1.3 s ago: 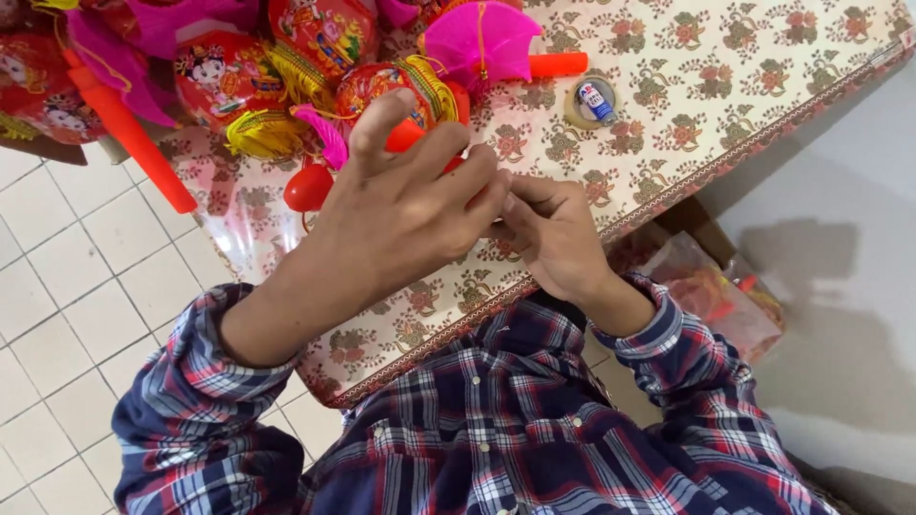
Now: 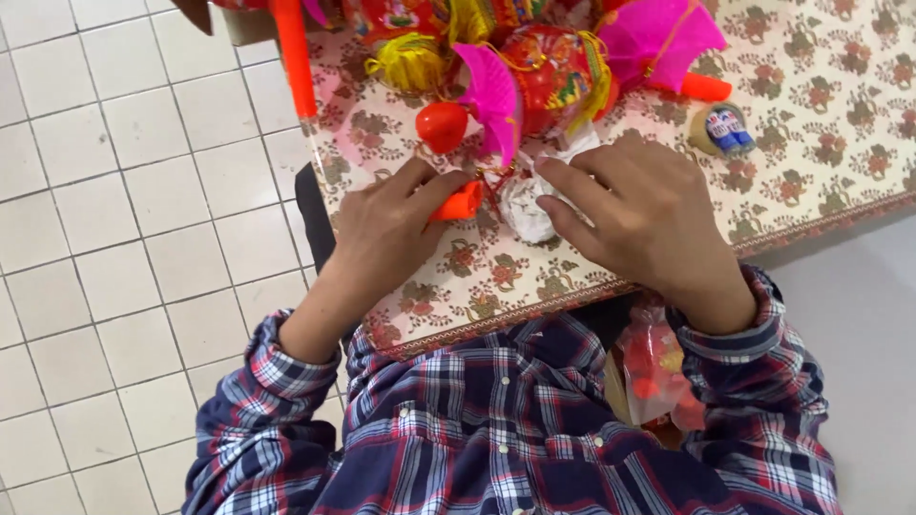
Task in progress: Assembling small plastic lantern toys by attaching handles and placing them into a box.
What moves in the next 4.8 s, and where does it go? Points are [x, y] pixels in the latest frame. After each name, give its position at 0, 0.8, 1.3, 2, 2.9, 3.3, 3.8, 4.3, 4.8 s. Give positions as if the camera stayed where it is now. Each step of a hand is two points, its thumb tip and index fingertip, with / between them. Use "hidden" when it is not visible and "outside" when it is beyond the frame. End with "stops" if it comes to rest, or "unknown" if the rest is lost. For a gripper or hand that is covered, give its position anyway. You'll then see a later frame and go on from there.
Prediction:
orange plastic handle tube: [455, 203] [387, 200] [378, 215] [381, 249] [381, 253] [381, 238] [384, 237] [375, 219] [384, 214]
orange handle end piece with collar: hidden [473, 150] [430, 200] [413, 237] [417, 239] [424, 220] [433, 221] [443, 202] [453, 195]
red lantern with pink top: [532, 86] [511, 77] [514, 85] stops
crumpled white tissue: [535, 200] [563, 142] stops
left hand: [447, 200]/[464, 176] [403, 217]/[398, 183] [397, 234]/[387, 181] [396, 266]/[384, 235] [399, 252]/[400, 235] [412, 238]/[393, 218] [423, 251]/[395, 210] [399, 226]/[364, 203] [397, 219]/[366, 197]
right hand: [547, 186]/[549, 170] [468, 143]/[465, 119] [451, 183]/[421, 169] [431, 239]/[404, 222] [431, 247]/[412, 227] [430, 232]/[419, 206] [435, 239]/[425, 206] [446, 221]/[441, 185] [456, 214]/[451, 178]

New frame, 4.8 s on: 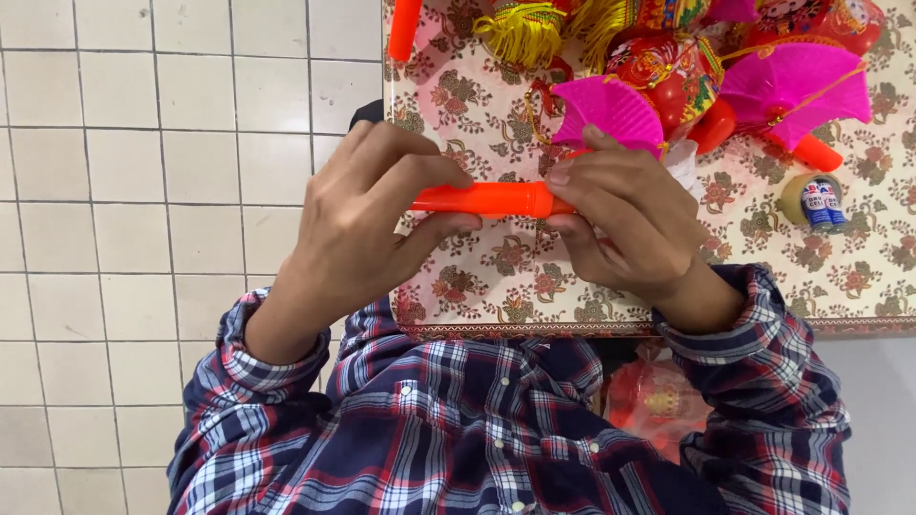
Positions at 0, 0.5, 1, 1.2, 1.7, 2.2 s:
orange plastic handle tube: [469, 199] [473, 203] [479, 209] [470, 205] [478, 195] [488, 192]
left hand: [482, 208]/[455, 175] [491, 215]/[466, 184] [487, 221]/[466, 199] [486, 203]/[461, 185] [500, 209]/[486, 179] [519, 213]/[511, 162]

